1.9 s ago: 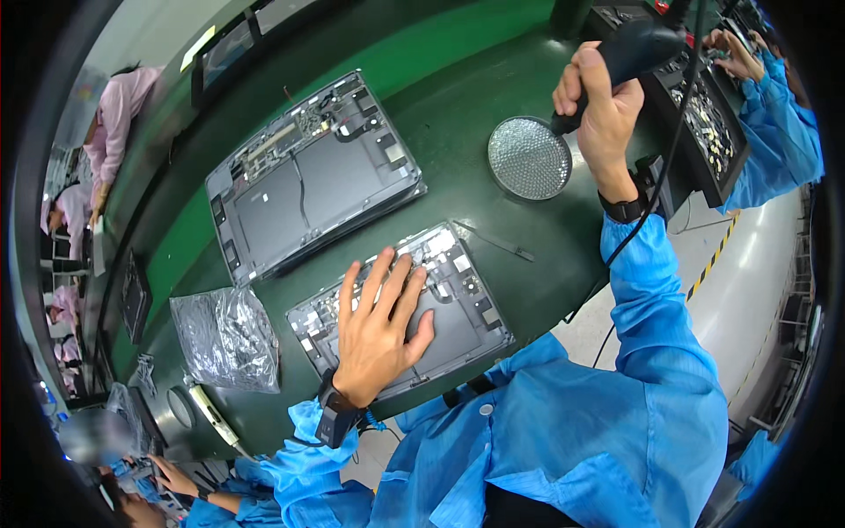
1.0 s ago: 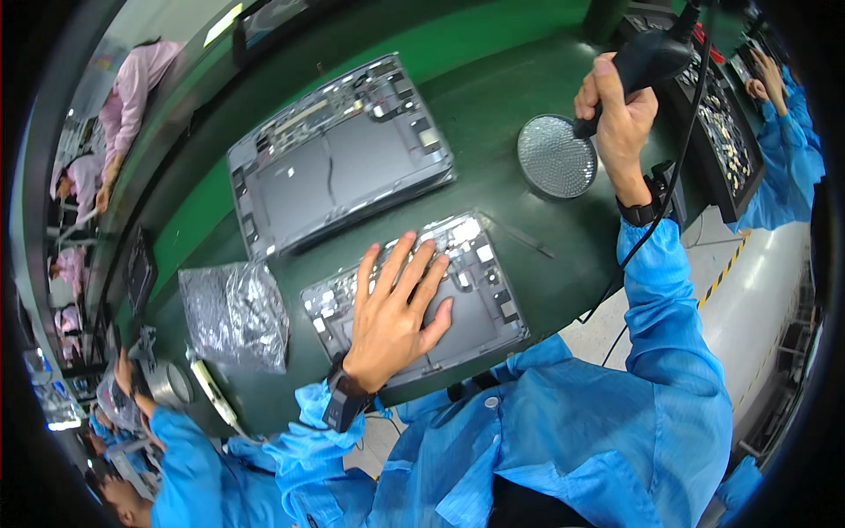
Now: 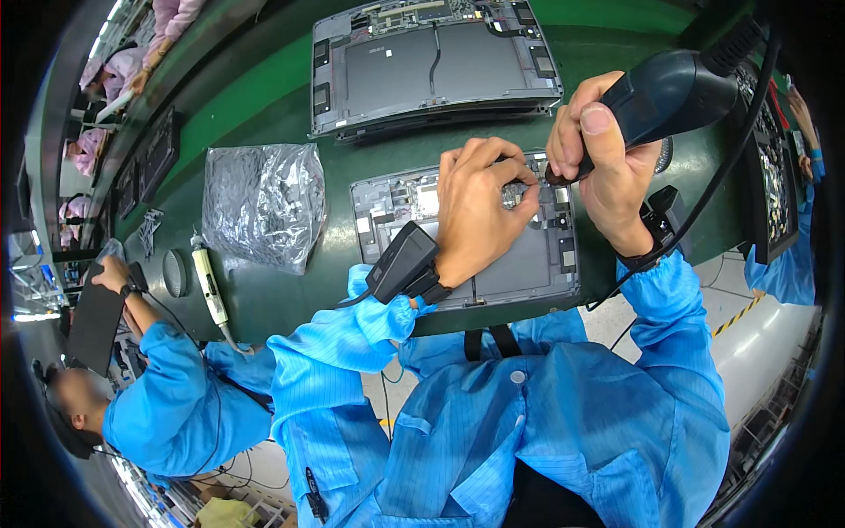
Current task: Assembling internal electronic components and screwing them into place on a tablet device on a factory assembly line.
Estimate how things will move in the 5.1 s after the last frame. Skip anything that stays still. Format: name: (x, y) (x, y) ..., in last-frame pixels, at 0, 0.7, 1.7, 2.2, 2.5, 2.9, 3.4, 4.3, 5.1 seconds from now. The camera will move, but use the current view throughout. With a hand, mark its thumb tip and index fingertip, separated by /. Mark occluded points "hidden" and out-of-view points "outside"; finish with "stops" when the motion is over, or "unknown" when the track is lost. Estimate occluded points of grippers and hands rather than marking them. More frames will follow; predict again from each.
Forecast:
black electric screwdriver: (656, 103) (639, 105) (645, 33) stops
left hand: (530, 192)/(527, 181) (531, 188)/(534, 179) (513, 178)/(511, 167) (494, 174)/(488, 163) (494, 174)/(488, 168) (488, 174)/(482, 171) (494, 179)/(490, 174) (497, 189)/(492, 180) (474, 202)/(476, 171)
right hand: (577, 105)/(576, 131) (552, 114)/(556, 119) (552, 150)/(544, 134) (522, 164)/(518, 150) (513, 170)/(519, 164) (543, 196)/(553, 207) (513, 175)/(513, 160) (514, 167)/(513, 155) (497, 161)/(494, 151)

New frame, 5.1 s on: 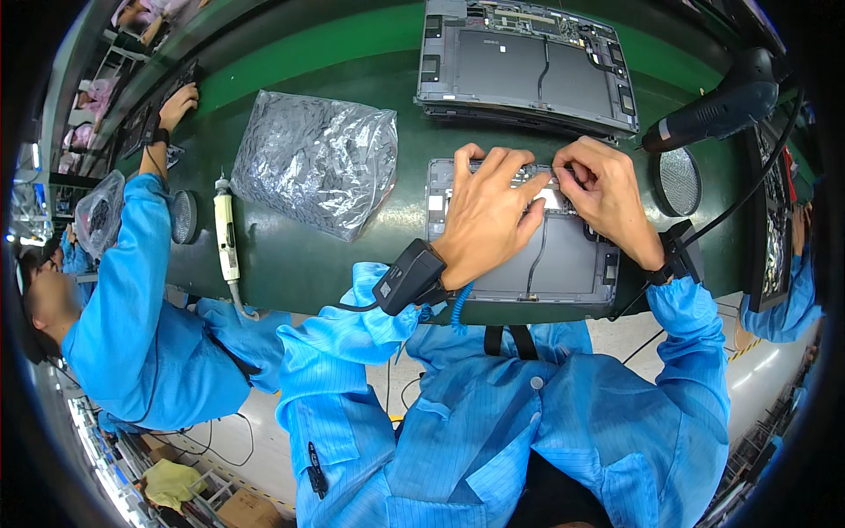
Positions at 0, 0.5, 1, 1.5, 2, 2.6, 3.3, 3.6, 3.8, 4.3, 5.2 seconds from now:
black tweezers: hidden hidden hidden hidden (642, 222) (607, 152) (589, 158) (583, 160) (574, 162) (611, 212) (659, 222)
right hand: (564, 173)/(565, 164) (565, 169)/(565, 164) (565, 163)/(564, 155) (554, 167)/(555, 159) (639, 249)/(657, 232) (572, 171)/(575, 155) (569, 169)/(563, 162) (566, 168)/(563, 162) (563, 169)/(563, 161) (591, 207)/(595, 189) (566, 181)/(572, 180)

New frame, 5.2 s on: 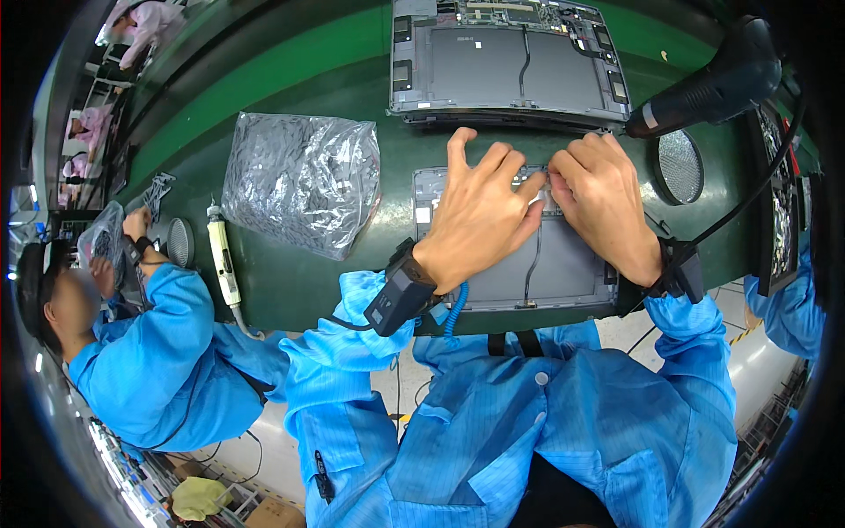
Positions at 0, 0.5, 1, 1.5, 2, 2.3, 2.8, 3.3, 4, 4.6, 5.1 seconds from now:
open gray tablet chassis: (515, 239) (515, 239) (515, 239) (513, 232) (309, 143) (311, 20) (389, 17) (353, 6) stops
open gray tablet chassis: (510, 59) (510, 59) (510, 59) (510, 59) (510, 59) (510, 59) (510, 59) (499, 63) (492, 37) (498, 27) (498, 54)
left hand: (533, 205)/(539, 179) (532, 203)/(537, 175) (528, 204)/(543, 179) (420, 234)/(403, 200) (204, 197)/(181, 172) (246, 47)/(230, 40) (320, 29)/(303, 20) (384, 39)/(405, 58) (399, 25)/(389, 42) (397, 32)/(405, 42) (292, 81)/(297, 59)
right hand: (560, 179)/(566, 177) (569, 186)/(562, 174) (580, 192)/(567, 174) (601, 239)/(613, 196) (655, 190)/(648, 185) (672, 156)/(666, 154) (639, 83)/(631, 80) (602, 77)/(599, 55) (575, 37)/(577, 29) (584, 5)/(576, 9) (667, 75)/(646, 63)

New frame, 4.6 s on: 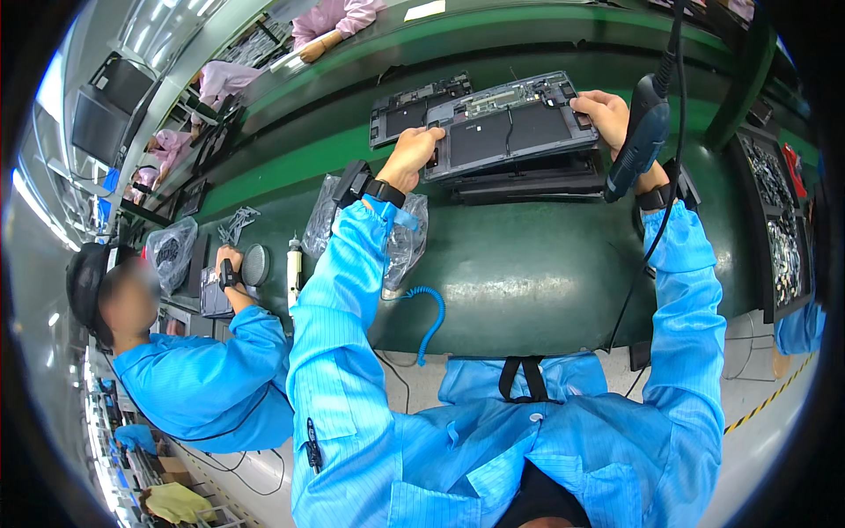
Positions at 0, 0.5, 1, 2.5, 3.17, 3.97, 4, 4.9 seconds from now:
black electric screwdriver: (640, 136) (640, 136) (640, 136) (640, 136) (640, 136) (640, 136) (640, 136) (742, 152)
open gray tablet chassis: (510, 125) (511, 148) stops
open gray tablet chassis: hidden (443, 146) (517, 288) (513, 294) stops
left hand: (441, 130)/(447, 137) (368, 159)/(371, 144) (454, 290)/(440, 264) (546, 271)/(546, 261) (548, 290)/(556, 279) (545, 294)/(557, 258) (546, 295)/(558, 258) (531, 294)/(550, 261)
right hand: (571, 98)/(569, 101) (635, 141)/(623, 135) (586, 339)/(600, 278) (562, 268)/(554, 266) (574, 291)/(570, 278) (578, 267)/(573, 253) (578, 267)/(573, 253) (731, 147)/(722, 123)

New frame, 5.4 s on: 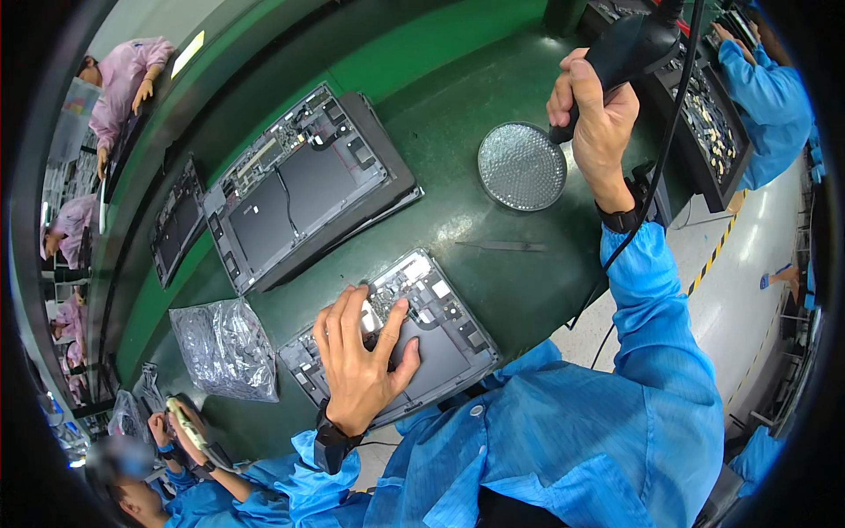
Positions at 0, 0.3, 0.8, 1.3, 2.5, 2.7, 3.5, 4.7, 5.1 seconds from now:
black electric screwdriver: (621, 59) (615, 59) (612, 63) (427, 247) (328, 295) (366, 269) (645, 139) (445, 236) (431, 232)
left hand: (405, 343)/(404, 303) (406, 344)/(404, 304) (409, 346)/(404, 305) (418, 328)/(410, 291) unknown
right hand: (577, 62)/(562, 63) (566, 63)/(563, 67) (562, 64)/(562, 66) (404, 204)/(392, 187) (330, 276)/(344, 279) (342, 277)/(353, 259) (604, 142)/(583, 129) (391, 275)/(384, 236) (382, 262)/(378, 244)

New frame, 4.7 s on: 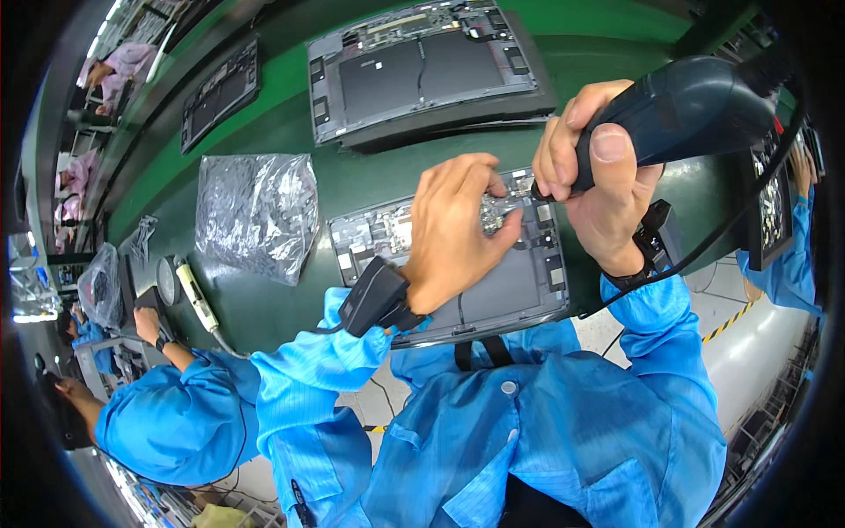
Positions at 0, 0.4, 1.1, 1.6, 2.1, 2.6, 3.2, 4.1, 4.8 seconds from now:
black electric screwdriver: (673, 116) (547, 136) (496, 154) (678, 48) (625, 29) stops
left hand: (509, 214)/(497, 192) (513, 210)/(494, 197) (513, 211)/(497, 197) (460, 187)/(439, 176) (474, 175)/(468, 164) (478, 183)/(469, 180) (481, 188)/(475, 183) (482, 206)/(485, 193) (477, 182)/(471, 171)
right hand: (609, 131)/(574, 113) (569, 131)/(549, 124) (543, 143)/(538, 135) (631, 31)/(611, 16) (505, 159)/(499, 148) (486, 174)/(491, 164) (496, 183)/(497, 169) (522, 176)/(517, 168) (490, 178)/(487, 164)

